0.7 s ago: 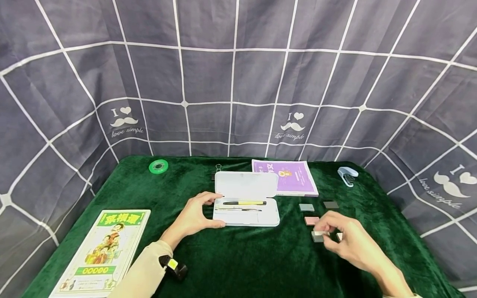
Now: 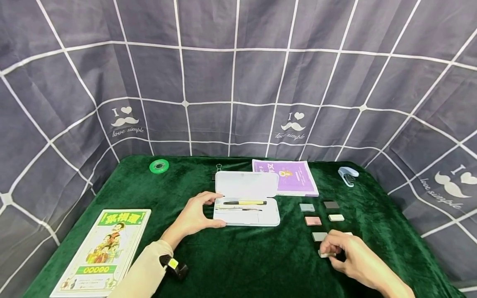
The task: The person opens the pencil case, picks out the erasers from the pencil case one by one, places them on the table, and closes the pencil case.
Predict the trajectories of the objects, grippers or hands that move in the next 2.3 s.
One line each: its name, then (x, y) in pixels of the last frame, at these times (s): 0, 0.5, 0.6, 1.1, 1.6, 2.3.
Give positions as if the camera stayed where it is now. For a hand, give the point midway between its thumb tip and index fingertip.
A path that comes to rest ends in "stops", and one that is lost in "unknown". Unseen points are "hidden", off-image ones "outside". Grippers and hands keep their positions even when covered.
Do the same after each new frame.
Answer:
right hand: (327, 259) (320, 231) (314, 216) (282, 184) (274, 191) (267, 207)

